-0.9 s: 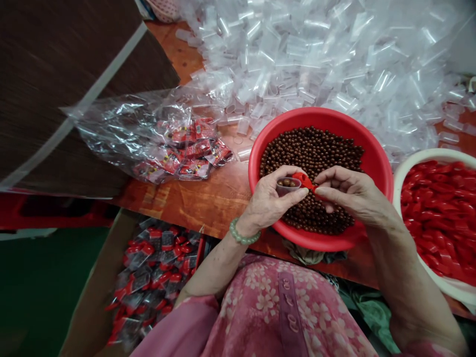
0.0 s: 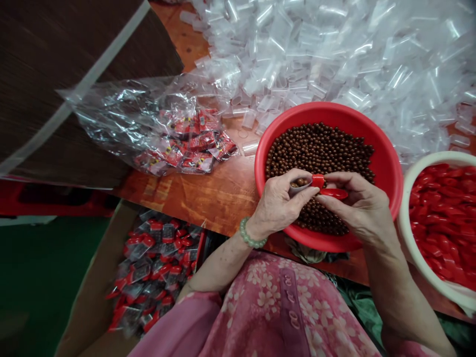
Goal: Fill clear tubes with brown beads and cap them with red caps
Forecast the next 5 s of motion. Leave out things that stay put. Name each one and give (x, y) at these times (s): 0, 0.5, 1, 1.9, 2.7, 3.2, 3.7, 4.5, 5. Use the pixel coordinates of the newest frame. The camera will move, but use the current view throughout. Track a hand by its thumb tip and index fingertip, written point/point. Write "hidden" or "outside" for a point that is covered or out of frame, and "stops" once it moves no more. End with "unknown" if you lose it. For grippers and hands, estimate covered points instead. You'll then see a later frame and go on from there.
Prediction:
clear plastic tube: (300, 185) (305, 189) (305, 189) (299, 191) (299, 182) (304, 193) (297, 189) (288, 210) hidden
red plastic cap: (326, 186) (323, 184) (332, 179) (310, 183) (303, 171) (311, 179) (302, 171) (290, 193) hidden
left hand: (322, 189)/(318, 184) (323, 193)/(323, 187) (318, 203)/(320, 195) (318, 202)/(320, 202) (328, 192)/(315, 188) (324, 203)/(315, 201) (295, 145)/(317, 170) (283, 175)/(297, 171) (154, 223)/(161, 216)
right hand: (316, 197)/(324, 185) (316, 189)/(310, 170) (330, 179)/(332, 163) (308, 193)/(306, 180) (288, 202)/(297, 158) (292, 202)/(302, 168) (289, 199)/(297, 162) (289, 210)/(286, 184) (295, 197)/(293, 187)

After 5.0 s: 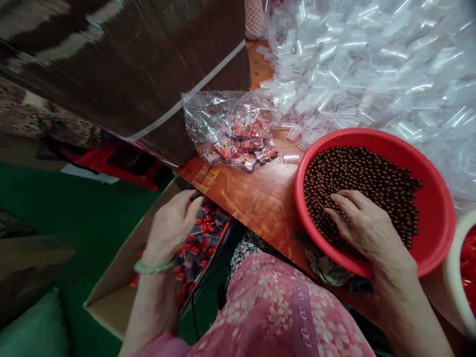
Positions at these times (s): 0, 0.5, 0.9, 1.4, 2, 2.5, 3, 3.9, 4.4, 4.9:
clear plastic tube: (291, 159) (296, 161) (302, 163) (329, 184) (362, 210) hidden hidden (372, 203) (354, 199) (358, 199)
red plastic cap: hidden hidden hidden hidden hidden hidden hidden (451, 217) (424, 213) (398, 210)
left hand: (207, 198)/(210, 195) (301, 158)/(307, 155) (302, 174)/(308, 145) (328, 183)/(319, 187) (361, 226)/(372, 221) (333, 185)/(333, 189) (342, 214)/(348, 216) (390, 208)/(385, 202) (380, 218)/(371, 211) (380, 217)/(370, 205)
right hand: (329, 209)/(329, 199) (345, 202)/(347, 198) (344, 203)/(347, 205) (367, 198)/(367, 198) (405, 193)/(399, 188) (452, 271)/(452, 275) (447, 266)/(444, 270) (468, 197)/(460, 188) (364, 201)/(358, 187) (362, 211)/(374, 202)

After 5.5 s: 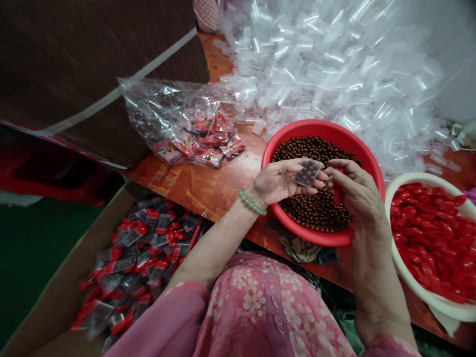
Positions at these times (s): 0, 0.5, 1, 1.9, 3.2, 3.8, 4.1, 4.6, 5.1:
clear plastic tube: (309, 173) (310, 171) (306, 170) (294, 165) (307, 183) (309, 186) (307, 183) (303, 176) (304, 181)
red plastic cap: (337, 190) (332, 167) (331, 172) (319, 179) (318, 173) (318, 179) (318, 178) (307, 168) (310, 172)
left hand: (305, 169)/(321, 167) (335, 187)/(318, 175) (332, 183)/(316, 169) (325, 174)/(306, 159) (332, 198)/(319, 197) (333, 202)/(316, 195) (335, 200)/(314, 193) (327, 186)/(316, 189) (330, 187)/(313, 194)
right hand: (329, 169)/(329, 163) (341, 148)/(332, 148) (344, 170)/(339, 164) (327, 181)/(333, 173) (317, 178)/(329, 177) (317, 184)/(322, 181) (312, 190)/(319, 176) (293, 192)/(308, 155) (292, 194)/(307, 160)

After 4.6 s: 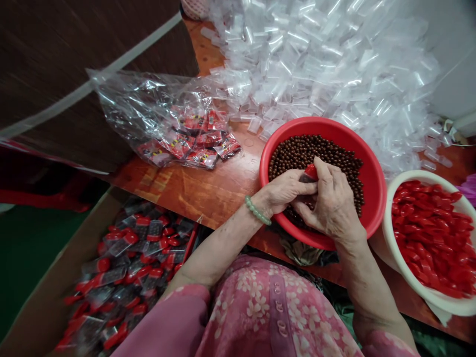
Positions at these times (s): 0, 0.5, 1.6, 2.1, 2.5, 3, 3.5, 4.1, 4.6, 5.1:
clear plastic tube: (306, 180) (308, 185) (329, 190) (320, 192) (318, 193) (318, 190) (319, 192) (317, 200) (317, 197) (314, 196)
red plastic cap: (311, 172) (314, 176) (340, 172) (326, 176) (323, 178) (324, 179) (327, 182) (328, 194) (326, 193) (324, 192)
left hand: (335, 193)/(320, 193) (338, 193)/(317, 199) (341, 176)/(340, 195) (339, 175)/(328, 197) (333, 183)/(325, 197) (331, 189)/(327, 199) (333, 198)/(335, 202) (316, 204)/(324, 181) (315, 205)/(322, 186) (319, 204)/(319, 187)
right hand: (295, 196)/(312, 158) (294, 198)/(311, 163) (308, 198)/(341, 158) (305, 198)/(320, 165) (304, 197)/(317, 168) (307, 202)/(318, 171) (327, 200)/(324, 173) (324, 195)/(326, 187) (323, 192)/(328, 187) (309, 215)/(322, 182)

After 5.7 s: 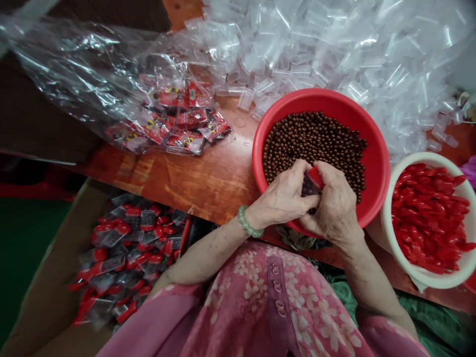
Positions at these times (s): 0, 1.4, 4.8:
left hand: (318, 198)/(313, 182) (317, 195)/(309, 183) (293, 156)/(295, 124)

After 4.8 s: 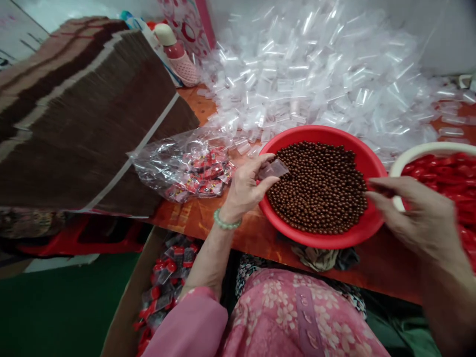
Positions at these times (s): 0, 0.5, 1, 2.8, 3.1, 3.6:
clear plastic tube: (274, 171) (296, 194) hidden (322, 191) stops
left hand: (279, 179)/(275, 157) (297, 201)/(296, 169) (282, 177)/(283, 183) (336, 205)/(329, 195) (332, 204)/(327, 195) (329, 205)/(327, 198)

